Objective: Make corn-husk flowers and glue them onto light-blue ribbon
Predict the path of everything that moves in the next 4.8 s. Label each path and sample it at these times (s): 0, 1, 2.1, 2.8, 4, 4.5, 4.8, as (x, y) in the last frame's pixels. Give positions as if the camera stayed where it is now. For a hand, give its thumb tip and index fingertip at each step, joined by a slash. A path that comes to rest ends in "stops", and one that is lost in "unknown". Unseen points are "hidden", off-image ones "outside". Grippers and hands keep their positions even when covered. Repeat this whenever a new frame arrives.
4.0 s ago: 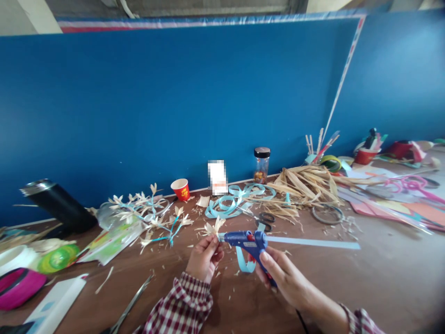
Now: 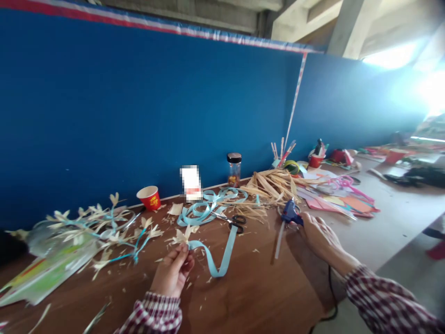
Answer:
corn-husk flower: (183, 238) (197, 238) (197, 240) (196, 238) (198, 241) stops
light-blue ribbon strip: (218, 271) (223, 269) (209, 256) (208, 255) (216, 268) stops
left hand: (192, 247)/(188, 247) (197, 249)/(197, 250) (199, 252)/(198, 253) (199, 250)/(198, 252) (199, 251)/(199, 254) (201, 251)/(202, 248) (202, 252)/(204, 249)
right hand: (302, 225)/(301, 218) (204, 247)/(207, 256) (201, 257)/(201, 257) (202, 254)/(202, 256) (202, 253)/(202, 250) (207, 251)/(205, 257) (207, 250)/(204, 255)

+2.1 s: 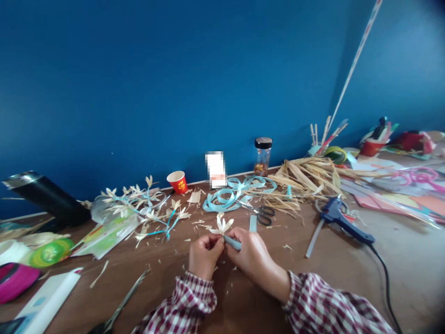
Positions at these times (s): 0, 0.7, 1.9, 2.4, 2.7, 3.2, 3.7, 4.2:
corn-husk flower: (223, 226) (222, 225) (224, 228) (226, 229) (226, 227) (227, 227) (230, 224) (231, 221)
light-blue ribbon strip: (235, 244) (235, 243) (243, 258) (244, 260) (245, 260) (242, 247) (242, 242) (244, 258)
left hand: (225, 238)/(224, 239) (226, 237)/(224, 239) (226, 238)/(225, 241) (228, 239)/(228, 235) (229, 240)/(230, 237) (225, 241)/(227, 240) (224, 245)/(230, 231) (225, 240)/(231, 226)
right hand: (228, 244)/(228, 244) (229, 241)/(228, 243) (229, 242)/(228, 238) (234, 240)/(232, 245) (233, 238)/(230, 242) (231, 243)/(228, 248) (230, 238)/(225, 243) (232, 231)/(229, 236)

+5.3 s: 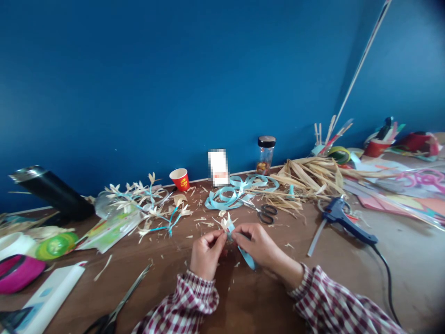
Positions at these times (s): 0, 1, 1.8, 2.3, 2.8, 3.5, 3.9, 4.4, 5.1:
corn-husk flower: (225, 224) (225, 224) (220, 221) (217, 222) (215, 222) (228, 222) stops
light-blue ribbon strip: (246, 256) (243, 254) (242, 259) (238, 245) (233, 248) (234, 257) (234, 258) (233, 257) (234, 253)
left hand: (227, 234)/(227, 232) (228, 234)/(227, 235) (223, 231)/(223, 229) (221, 230)/(220, 230) (217, 230)/(217, 230) (228, 236)/(227, 233) (230, 238)/(229, 237) stops
right hand: (233, 235)/(230, 242) (232, 236)/(225, 239) (230, 238)/(221, 235) (235, 230)/(237, 236) (234, 236)/(234, 241) (236, 234)/(235, 240) (236, 234)/(236, 241) (232, 237)/(231, 242) (231, 235)/(229, 239)

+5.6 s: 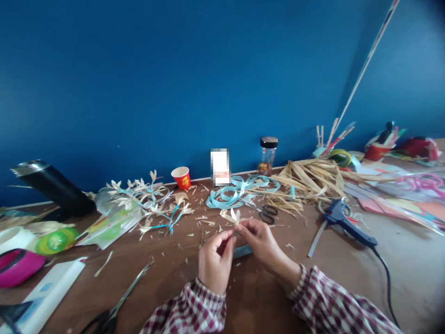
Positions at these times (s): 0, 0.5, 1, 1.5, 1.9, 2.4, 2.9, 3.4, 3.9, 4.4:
corn-husk flower: (233, 217) (229, 222) (205, 211) (213, 219) stops
light-blue ribbon strip: (241, 250) (239, 250) (231, 224) (234, 234) (272, 229) stops
left hand: (233, 238)/(235, 233) (234, 239)/(234, 243) (208, 224)/(207, 227) (213, 233)/(214, 234) (223, 230)/(225, 228) (235, 237)/(233, 233) (233, 237)/(234, 235) (231, 233)/(227, 231) (227, 238)/(222, 230) (229, 234)/(221, 228)
right hand: (237, 226)/(236, 232) (234, 230)/(236, 239) (249, 220)/(247, 221) (243, 230)/(240, 226) (236, 230)/(238, 237) (235, 233)/(237, 243) (234, 233)/(236, 246) (234, 235)/(230, 237) (236, 243)/(231, 244) (236, 230)/(237, 237)

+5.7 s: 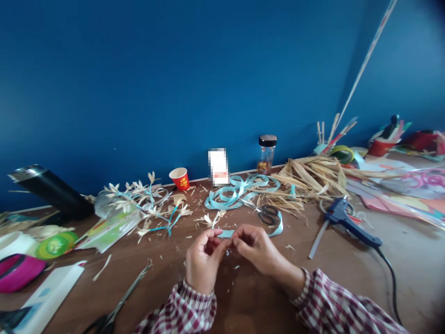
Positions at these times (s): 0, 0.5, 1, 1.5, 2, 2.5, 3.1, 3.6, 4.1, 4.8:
corn-husk flower: (211, 221) (211, 221) (211, 221) (212, 219) (221, 225) (223, 230) (228, 227) (223, 221) (206, 218) (221, 226)
light-blue ribbon strip: (270, 234) (270, 234) (270, 234) (230, 239) (259, 251) (296, 257) (297, 251) (256, 239) (245, 228) (242, 235)
left hand: (228, 239)/(222, 233) (226, 238)/(222, 233) (202, 225)/(202, 224) (212, 230)/(213, 232) (226, 239)/(222, 237) (228, 247)/(222, 240) (231, 239)/(229, 237) (225, 232)/(223, 230) (214, 227)/(211, 223) (226, 237)/(225, 238)
right hand: (234, 240)/(234, 245) (230, 240)/(230, 241) (236, 232)/(237, 238) (235, 234)/(233, 236) (235, 238)/(230, 237) (233, 245)/(228, 246) (235, 239)/(231, 243) (239, 233)/(236, 233) unknown

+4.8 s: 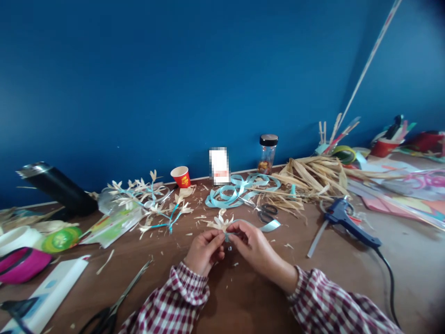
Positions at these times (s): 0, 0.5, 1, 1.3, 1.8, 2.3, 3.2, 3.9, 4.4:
corn-husk flower: (220, 224) (220, 224) (220, 225) (223, 225) (223, 225) (217, 222) (222, 224) (227, 231) (223, 225)
light-blue ribbon strip: (241, 232) (237, 219) (238, 219) (238, 219) (238, 220) (236, 219) (240, 235) (268, 220) (269, 226)
left hand: (226, 234)/(225, 236) (226, 233)/(224, 238) (228, 234)/(225, 239) (228, 235)/(226, 241) (228, 236)/(227, 242) (225, 233)/(223, 238) (227, 234)/(225, 243) (230, 239)/(231, 245) (227, 235)/(226, 239)
right hand: (232, 236)/(228, 234) (236, 235)/(234, 231) (235, 236)/(232, 236) (235, 236)/(232, 237) (238, 239)/(233, 239) (242, 229)/(240, 231) (233, 237)/(234, 235) (230, 238)/(233, 240) (232, 236)/(233, 239)

